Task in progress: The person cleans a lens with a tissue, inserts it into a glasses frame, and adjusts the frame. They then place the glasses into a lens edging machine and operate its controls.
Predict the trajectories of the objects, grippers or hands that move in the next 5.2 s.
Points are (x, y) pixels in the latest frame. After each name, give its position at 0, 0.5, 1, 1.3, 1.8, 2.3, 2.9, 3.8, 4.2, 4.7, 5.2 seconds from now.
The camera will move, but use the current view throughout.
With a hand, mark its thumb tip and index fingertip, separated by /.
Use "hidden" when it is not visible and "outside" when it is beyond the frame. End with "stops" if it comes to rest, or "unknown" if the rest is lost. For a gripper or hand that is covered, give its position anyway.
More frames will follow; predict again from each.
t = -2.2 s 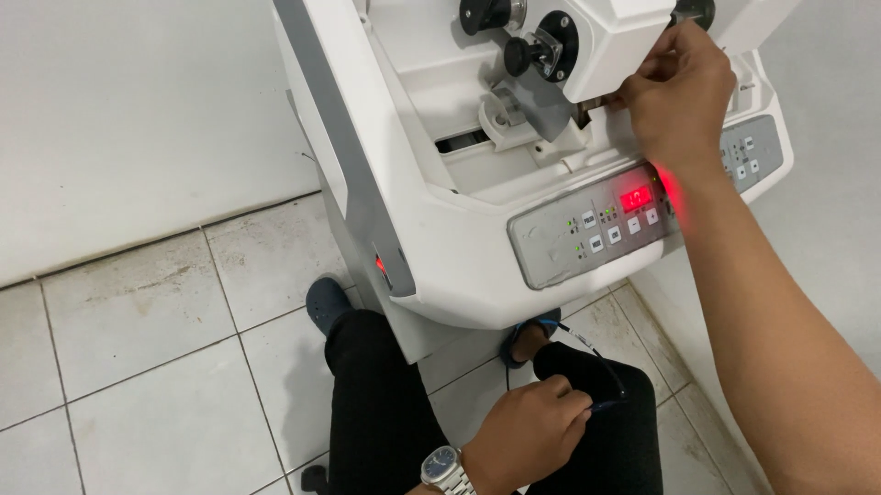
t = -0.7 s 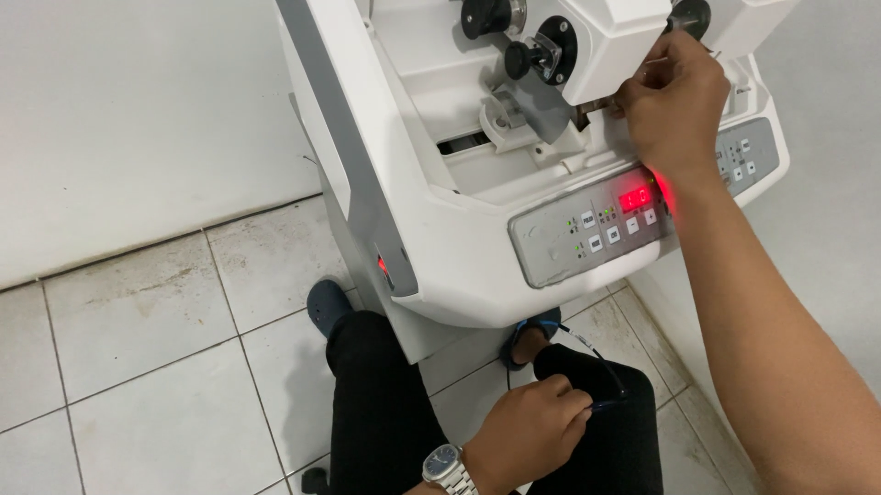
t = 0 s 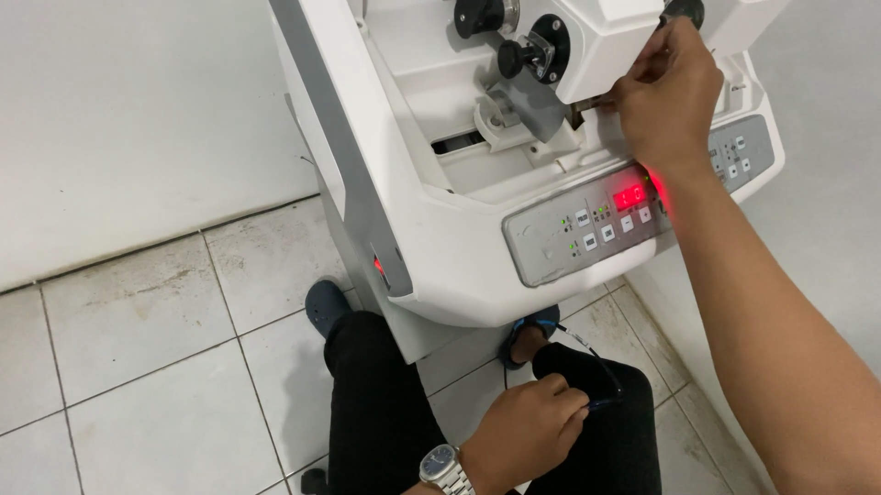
right hand: (626, 92)/(640, 67) (628, 95)/(629, 76) (629, 83)/(642, 64) (629, 82)/(633, 58) (625, 86)/(623, 73) (630, 88)/(626, 94) (634, 85)/(637, 95) (629, 89)/(631, 75) (629, 85)/(643, 55) (638, 85)/(642, 60) (627, 86)/(625, 79)

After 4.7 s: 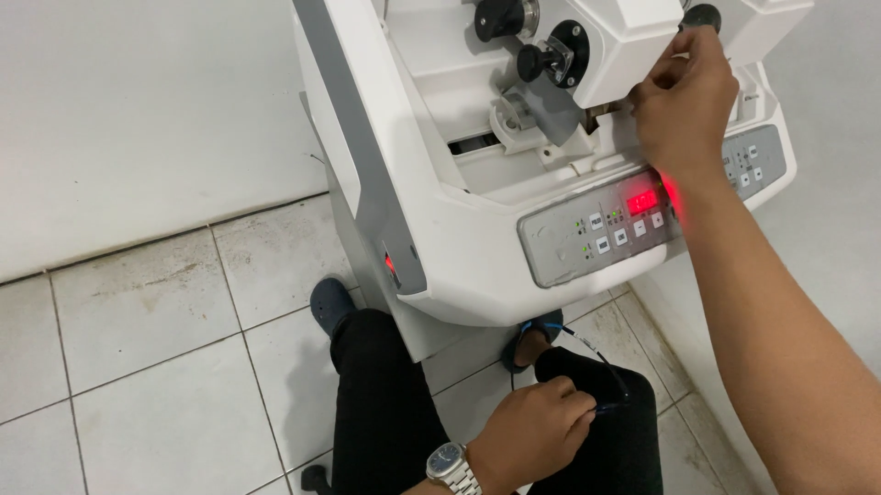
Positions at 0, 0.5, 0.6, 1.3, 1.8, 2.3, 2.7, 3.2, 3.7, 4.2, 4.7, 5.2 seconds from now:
black and blue glasses frame: (599, 403) (599, 404) (599, 403) (597, 404) (626, 454) (508, 180) (663, 38) (647, 80) (606, 73) (611, 75) (609, 71) (613, 66)
clear eyeglass lens: (661, 74) (654, 77) (656, 78) (665, 87) (654, 92) (642, 83) (647, 83) (640, 82) hidden hidden hidden hidden
left hand: (589, 416)/(582, 422) (590, 416)/(580, 423) (590, 416)/(580, 423) (587, 415)/(578, 421) (652, 494)/(660, 464) (644, 241)/(635, 164) (637, 11)/outside outside outside outside outside outside
right hand: (651, 93)/(656, 68) (641, 94)/(638, 86) (643, 93)/(645, 96) (667, 94)/(666, 65) (657, 100)/(655, 68) (654, 93)/(652, 68) (652, 86)/(657, 68) (650, 91)/(652, 74) (620, 70)/(633, 57) (617, 81)/(629, 97) (616, 96)/(633, 109) (630, 98)/(624, 109)

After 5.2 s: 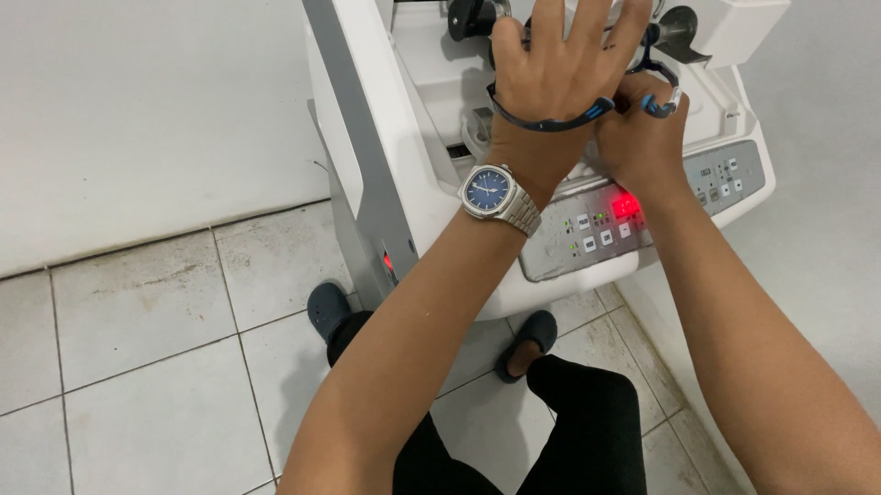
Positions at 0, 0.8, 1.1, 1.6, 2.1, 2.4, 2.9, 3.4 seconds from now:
left hand: (583, 0)/outside outside outside (582, 1)/outside outside outside (583, 3)/outside (582, 0)/outside
right hand: (620, 113)/(614, 123) (628, 99)/(614, 102) (617, 90)/(612, 87) (624, 111)/(629, 125) (618, 108)/(618, 77) (627, 113)/(624, 125) (612, 92)/(617, 112) (605, 97)/(614, 119)

